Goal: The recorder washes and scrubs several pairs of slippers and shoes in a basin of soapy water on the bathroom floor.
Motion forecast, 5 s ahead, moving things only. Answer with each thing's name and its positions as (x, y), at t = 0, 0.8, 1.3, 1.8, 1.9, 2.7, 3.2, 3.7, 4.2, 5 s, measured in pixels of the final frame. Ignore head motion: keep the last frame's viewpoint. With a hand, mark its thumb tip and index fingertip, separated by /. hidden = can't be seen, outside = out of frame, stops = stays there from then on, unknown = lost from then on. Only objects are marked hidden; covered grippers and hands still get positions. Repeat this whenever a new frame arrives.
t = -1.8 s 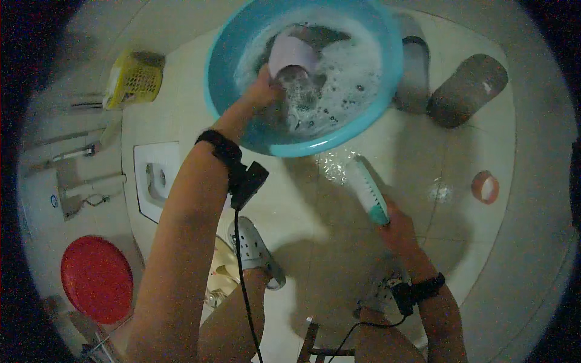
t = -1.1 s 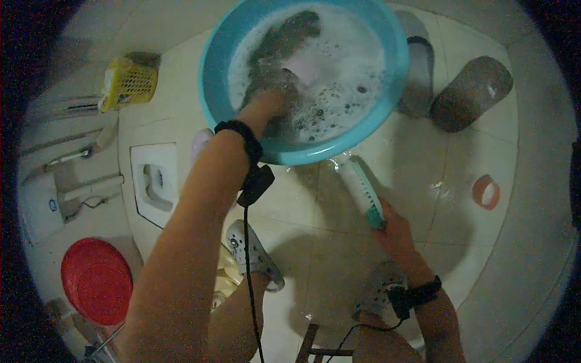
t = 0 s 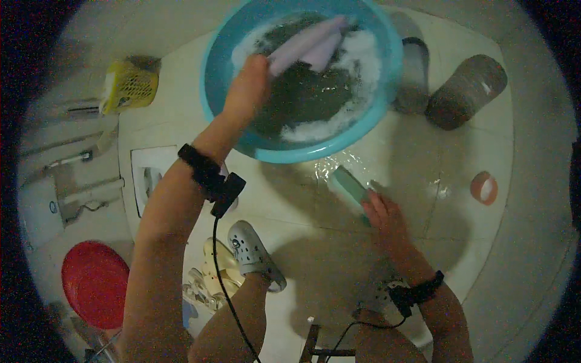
lilac slide slipper: (308, 44) (308, 56) (262, 68) (265, 59) (281, 61) (301, 92) (290, 76) (289, 63) (247, 61) (272, 74)
mint green scrub brush: (352, 190) (354, 191) (326, 128) (303, 82) (302, 71) (301, 72) (360, 18) (352, 28) (363, 79) (291, 67)
left hand: (269, 78)/(265, 66) (321, 107)/(305, 65) (273, 78)/(269, 73) (292, 82)/(299, 79) (302, 80)/(308, 80) (322, 96)/(325, 95) (307, 81)/(310, 75) (314, 92)/(313, 95) (279, 80)/(280, 75) (315, 99)/(315, 94)
right hand: (372, 224)/(369, 200) (347, 214)/(355, 167) (360, 82)/(361, 56) (320, 86)/(300, 51) (328, 75)/(310, 41) (317, 86)/(304, 63) (342, 32)/(357, 7) (343, 30)/(350, 26) (351, 80)/(348, 70) (294, 78)/(302, 62)

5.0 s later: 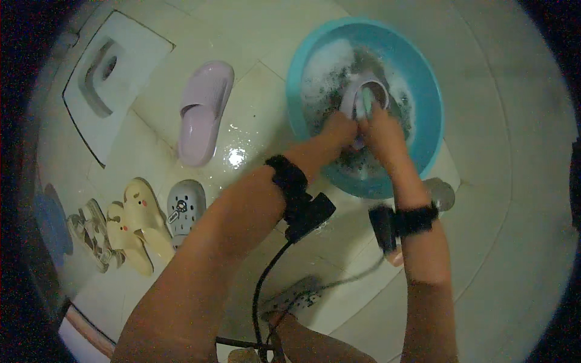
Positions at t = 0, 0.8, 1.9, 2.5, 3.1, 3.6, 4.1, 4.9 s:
lilac slide slipper: (362, 103) (371, 91) (413, 111) (254, 11) (174, 121) (166, 122) stops
mint green scrub brush: (366, 104) (360, 97) (369, 200) (312, 254) (340, 222) (316, 225) (406, 262) (347, 231)
grey slide slipper: hidden hidden (420, 160) (357, 220) (334, 216) (319, 203) (317, 193) (339, 219)
left hand: (351, 135)/(350, 129) (352, 137)/(346, 125) (371, 95)/(389, 84) (184, 70)/(176, 50) (169, 143)/(166, 136) (307, 208)/(308, 211) (311, 182)/(309, 183) (354, 184)/(368, 199)
right hand: (363, 116)/(374, 108) (361, 118)/(369, 92) (380, 210)/(392, 194) (326, 261)/(329, 241) (342, 235)/(353, 215) (312, 248)/(327, 224) (403, 274)/(413, 265) (335, 251)/(359, 227)

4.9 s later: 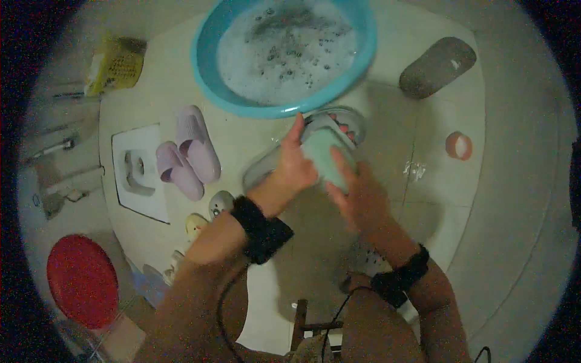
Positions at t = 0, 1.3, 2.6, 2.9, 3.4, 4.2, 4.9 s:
mint green scrub brush: (329, 159) (461, 139) (313, 181) (332, 176) (329, 186) (288, 191) (470, 135)
grey slide slipper: (303, 152) (330, 162) (260, 178) (245, 180) (243, 188) (239, 189) (267, 187)
left hand: (304, 113)/(334, 116) (351, 184)/(358, 172) (331, 216)/(337, 206) (315, 209)/(322, 197) (309, 208)/(315, 198) (305, 213)/(309, 206) (314, 215)/(314, 208)
right hand: (333, 187)/(338, 147) (460, 146)/(470, 136) (343, 204)/(318, 171) (344, 204)/(321, 174) (349, 208)/(320, 182) (314, 218)/(286, 185) (471, 143)/(478, 139)

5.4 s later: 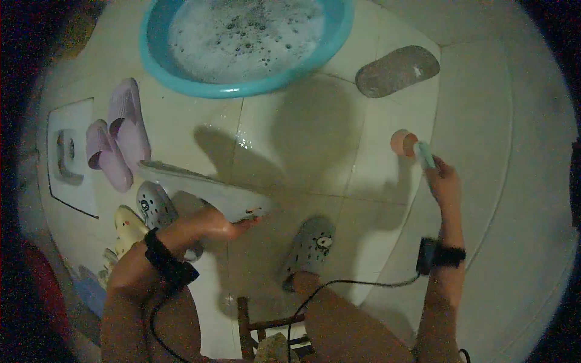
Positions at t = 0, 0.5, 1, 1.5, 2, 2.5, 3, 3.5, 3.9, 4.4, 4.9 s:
mint green scrub brush: (427, 158) (309, 192) (264, 178) (227, 195) (167, 196) (159, 188) (231, 166) (240, 167) (232, 161) (233, 138) (211, 173)
grey slide slipper: (211, 191) (212, 170) (174, 162) (187, 167) (176, 160) (173, 154) (169, 175) (183, 181) (174, 185) (176, 193) (213, 169)
left hand: (259, 222)/(262, 211) (272, 215)/(279, 195) (245, 206)/(250, 182) (253, 232)/(264, 214) (260, 236)/(270, 218) (248, 231)/(257, 216) (227, 198)/(230, 180) (235, 203)/(239, 187) (199, 150)/(240, 142) (178, 143)/(225, 135) (177, 139)/(223, 132)
right hand: (432, 169)/(437, 161) (326, 217)/(312, 186) (299, 205)/(263, 187) (262, 220)/(223, 201) (218, 228)/(177, 196) (199, 218)/(164, 187) (248, 201)/(224, 163) (247, 204)/(231, 159) (243, 191)/(235, 149) (229, 180)/(228, 135) (230, 196)/(218, 156)

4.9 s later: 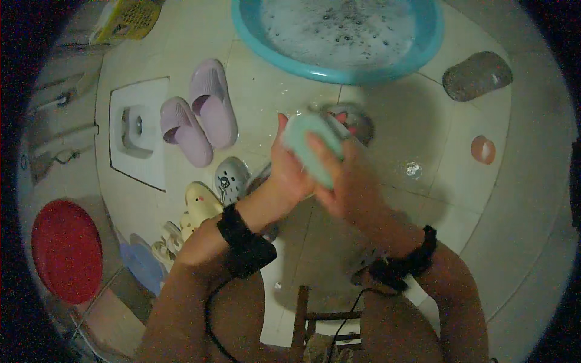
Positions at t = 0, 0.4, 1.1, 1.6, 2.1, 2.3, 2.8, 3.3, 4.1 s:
mint green scrub brush: (314, 148) (379, 145) (337, 157) (330, 148) (375, 111) (323, 163) (389, 118) (339, 150) (344, 159)
grey slide slipper: (316, 143) (327, 145) (337, 129) (339, 122) (334, 135) (346, 132) (342, 144) (355, 127) (347, 126)
left hand: (279, 111)/(329, 109) (302, 120)/(327, 131) (312, 190)/(304, 143) (320, 183)/(320, 162) (301, 179)/(309, 162) (303, 180)/(311, 162) (306, 178)/(318, 154) (312, 173)/(317, 158) (319, 164)/(319, 150)
right hand: (329, 174)/(325, 130) (376, 149)/(394, 121) (348, 178)/(342, 142) (345, 174)/(326, 140) (363, 168)/(346, 132) (379, 154)/(374, 111) (380, 158)/(386, 114) (379, 158)/(374, 117) (375, 159)/(349, 138)

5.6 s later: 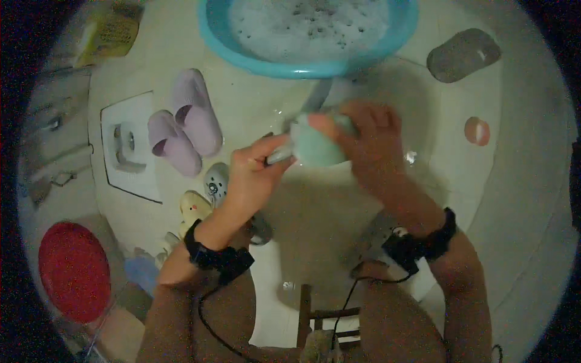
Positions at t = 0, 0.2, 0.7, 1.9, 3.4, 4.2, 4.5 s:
mint green scrub brush: (321, 140) (304, 171) (368, 121) (356, 144) (352, 138) (312, 127) (298, 122)
grey slide slipper: (324, 108) (326, 110) (322, 125) (316, 121) (309, 118) (295, 111) (290, 111)
left hand: (293, 161)/(296, 138) (296, 168)/(305, 149) (295, 165)/(296, 143) (301, 158)/(314, 135) (284, 140)/(286, 89) (264, 124)/(269, 87) (270, 123)/(279, 87)
right hand: (360, 132)/(336, 110) (366, 131)/(343, 111) (372, 132)/(349, 107) (364, 152)/(352, 109) (367, 163)/(357, 138) (338, 142)/(314, 125) (315, 129)/(290, 115)

